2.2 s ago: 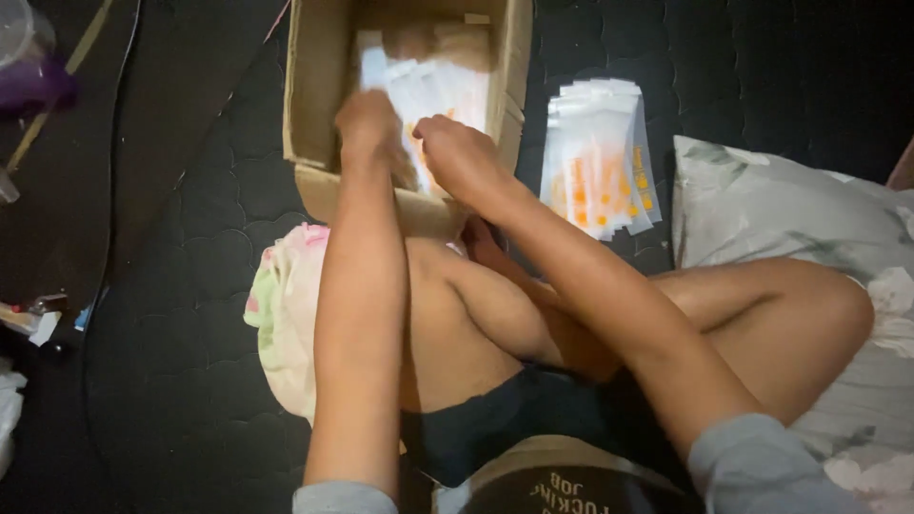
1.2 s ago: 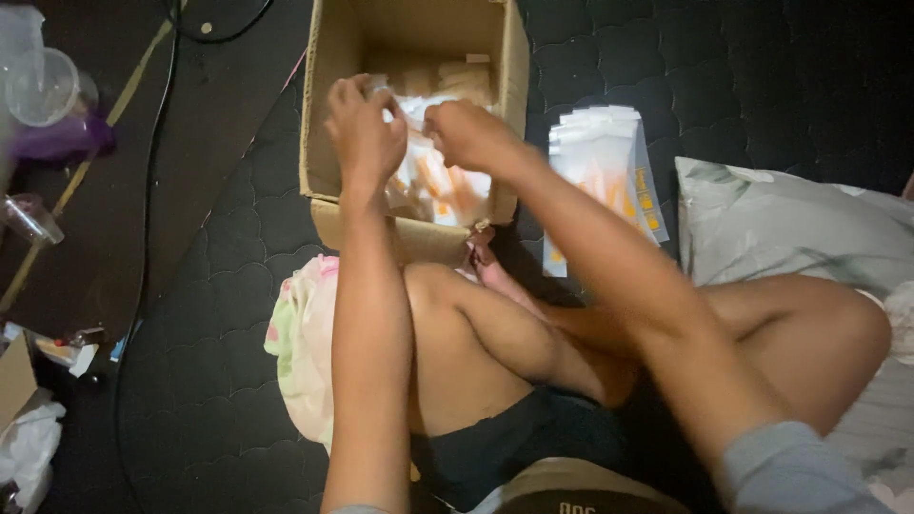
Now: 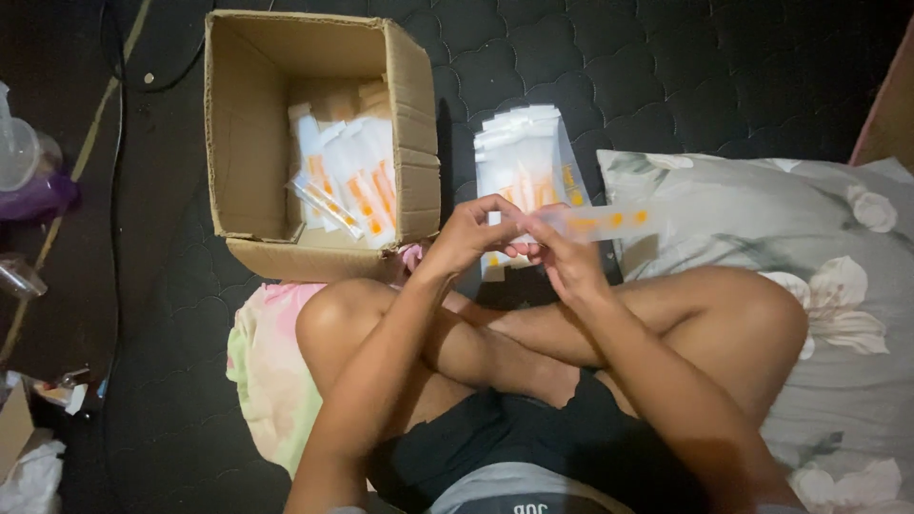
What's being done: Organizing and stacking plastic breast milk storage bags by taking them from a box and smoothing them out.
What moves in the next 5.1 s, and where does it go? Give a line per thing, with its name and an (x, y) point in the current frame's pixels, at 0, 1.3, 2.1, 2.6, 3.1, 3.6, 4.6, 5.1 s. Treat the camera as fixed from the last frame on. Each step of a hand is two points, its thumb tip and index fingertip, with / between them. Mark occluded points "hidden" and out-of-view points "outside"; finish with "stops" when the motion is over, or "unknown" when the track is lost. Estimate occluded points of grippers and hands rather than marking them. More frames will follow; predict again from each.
translucent milk storage bag with orange print: (574, 223) (538, 190) (540, 189) (558, 217) (549, 222) (530, 209) (526, 221) (525, 222)
left hand: (526, 228)/(528, 219) (471, 189)/(475, 182) (474, 184)/(476, 176) (497, 241)/(498, 237) (552, 210)/(550, 205) (517, 138)/(516, 138) (519, 148)/(520, 147) (519, 149)/(520, 147)
right hand: (526, 218)/(532, 214) (630, 184)/(631, 182) (630, 183)/(631, 182) (615, 182)/(624, 182) (559, 212)/(568, 188) (527, 252)/(532, 237) (517, 270)/(516, 263) (517, 270)/(516, 263)

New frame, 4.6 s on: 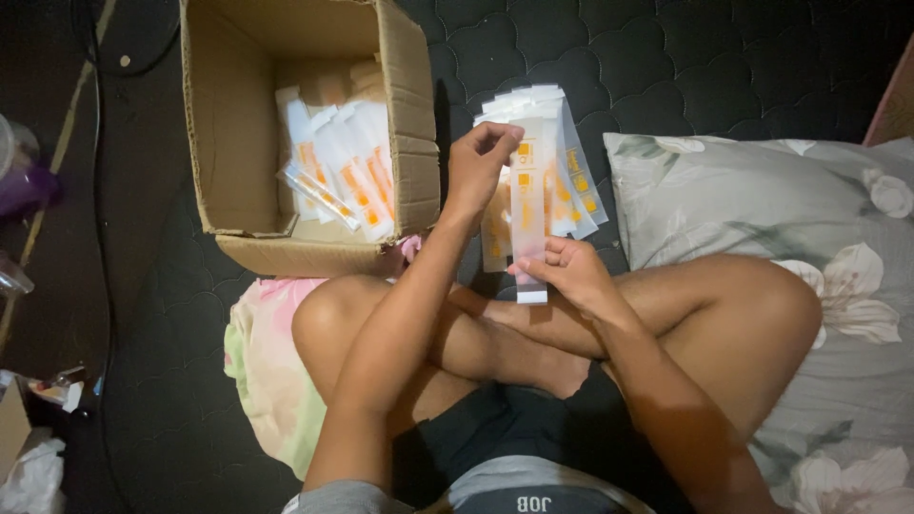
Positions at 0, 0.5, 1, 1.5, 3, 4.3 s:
translucent milk storage bag with orange print: (528, 211) (528, 212) (537, 176) (611, 231) (562, 168) (575, 169)
left hand: (521, 134)/(522, 132) (522, 135)/(522, 132) (472, 123)/(473, 122) (536, 224)/(534, 218) (460, 174)/(468, 179) (476, 164)/(479, 159)
right hand: (520, 263)/(518, 255) (520, 263)/(518, 255) (570, 213)/(576, 203) (546, 210)/(555, 199) (629, 163)/(632, 160) (643, 162)/(643, 157)

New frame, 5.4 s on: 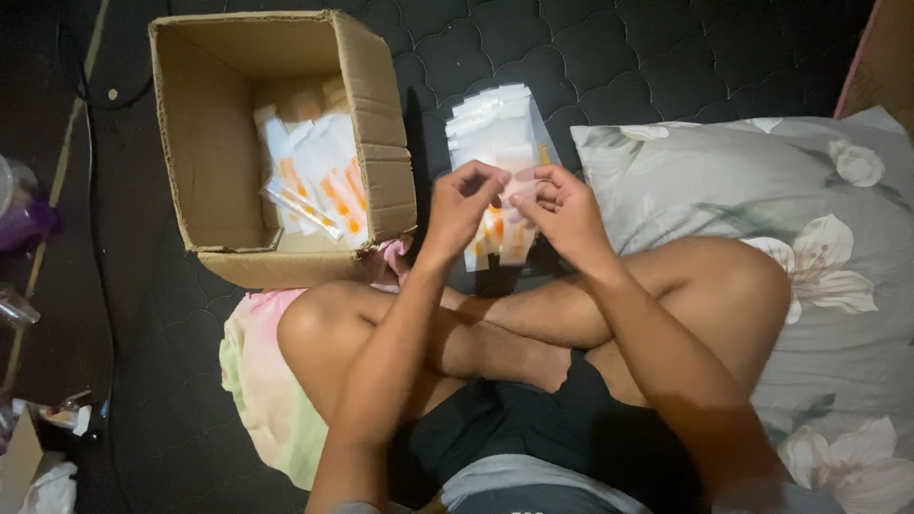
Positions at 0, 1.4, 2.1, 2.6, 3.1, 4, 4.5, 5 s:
translucent milk storage bag with orange print: (520, 211) (478, 162) (477, 182) (523, 234) (508, 239) (486, 197) (492, 206) (492, 206)
left hand: (510, 178)/(509, 178) (458, 95)/(462, 104) (447, 127)/(439, 117) (509, 239)/(500, 231) (519, 185)/(524, 181) (465, 118)/(467, 119) (486, 131)/(491, 129) (477, 128)/(480, 127)
right hand: (514, 201)/(522, 174) (495, 247)/(500, 233) (506, 239)/(512, 238) (540, 193)/(539, 202) (521, 203)/(541, 182) (498, 274)/(492, 217) (494, 284)/(482, 250) (498, 290)/(489, 260)

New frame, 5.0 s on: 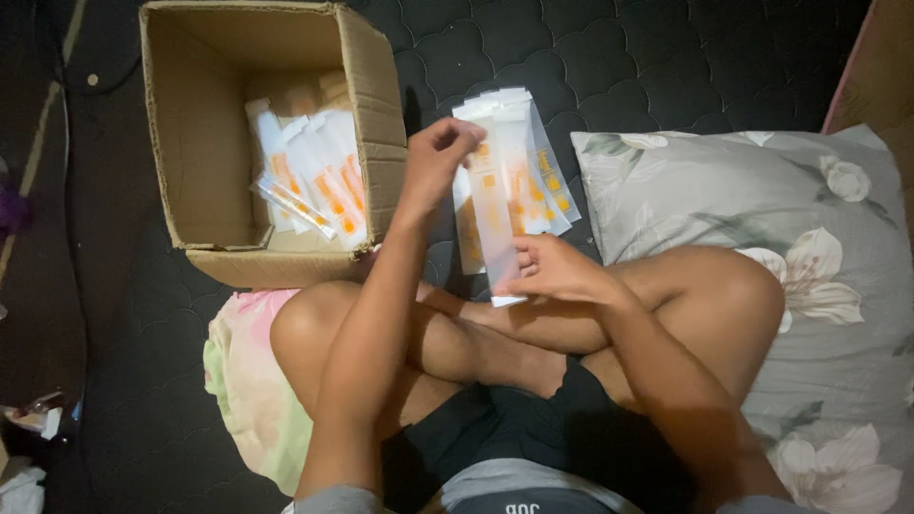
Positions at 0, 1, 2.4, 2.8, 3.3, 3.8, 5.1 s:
translucent milk storage bag with orange print: (494, 211) (535, 196) (515, 184) (516, 185) (541, 226) (521, 218) (480, 178)
left hand: (483, 133)/(484, 132) (446, 199)/(442, 197) (415, 183)/(419, 180) (417, 182)/(421, 181) (475, 240)/(485, 225) (506, 197)/(507, 197) (460, 111)/(461, 117)
right hand: (499, 296)/(489, 266) (562, 186)/(570, 179) (583, 174)/(587, 167) (582, 175)/(588, 169) (564, 186)/(573, 171) (511, 223)/(527, 174) (501, 262)/(499, 232)

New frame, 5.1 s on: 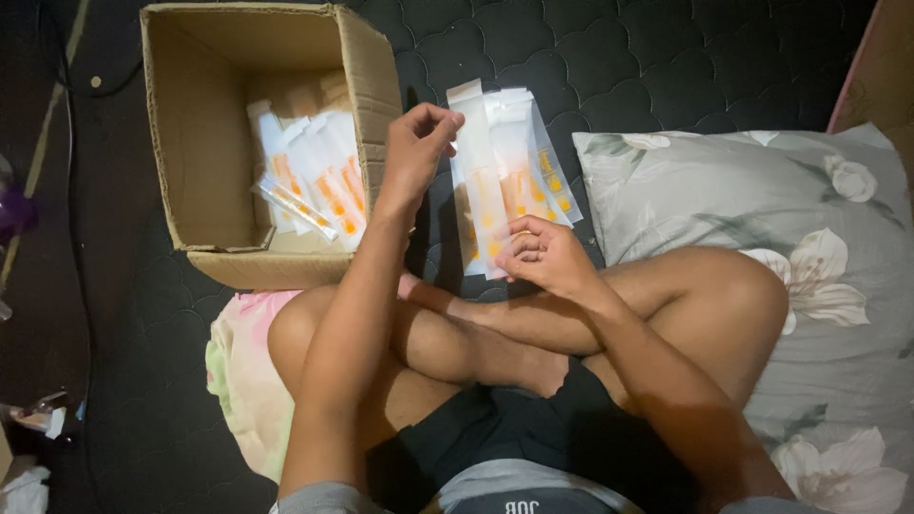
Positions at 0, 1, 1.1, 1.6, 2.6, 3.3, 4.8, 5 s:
translucent milk storage bag with orange print: (481, 180) (482, 176) (480, 156) (541, 173) (501, 183) (502, 179) (527, 176) (553, 213)
left hand: (461, 113)/(462, 119) (449, 114)/(452, 118) (429, 118)/(430, 122) (502, 197)/(498, 194) (434, 193)/(433, 181) (430, 191)/(431, 179) (447, 197)/(443, 194) (500, 270)/(505, 253)
right hand: (502, 264)/(500, 234) (509, 250)/(516, 234) (550, 204)/(553, 202) (613, 190)/(546, 195) (582, 168)/(588, 168) (596, 169)/(596, 165) (605, 165)/(616, 156) (605, 159)/(615, 151)

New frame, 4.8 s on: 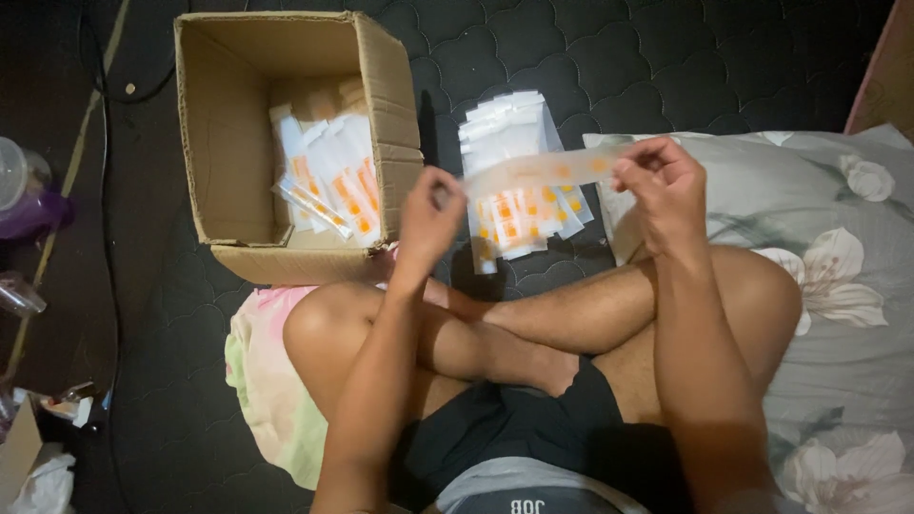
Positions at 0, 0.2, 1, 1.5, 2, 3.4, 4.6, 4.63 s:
translucent milk storage bag with orange print: (540, 171) (565, 208) (524, 204) (500, 198) (502, 200) (538, 210) (497, 193) (493, 189)
left hand: (461, 192)/(457, 190) (513, 265)/(518, 249) (507, 148)/(504, 148) (478, 114)/(478, 117) (474, 116)/(477, 119) (505, 173)/(506, 172) (478, 136)/(477, 134) (473, 133)/(471, 132)
right hand: (617, 161)/(629, 152) (616, 153)/(627, 146) (532, 216)/(533, 192) (523, 268)/(522, 244) (524, 270)/(522, 250) (562, 228)/(562, 230) (518, 227)/(511, 223) (515, 232)/(509, 230)

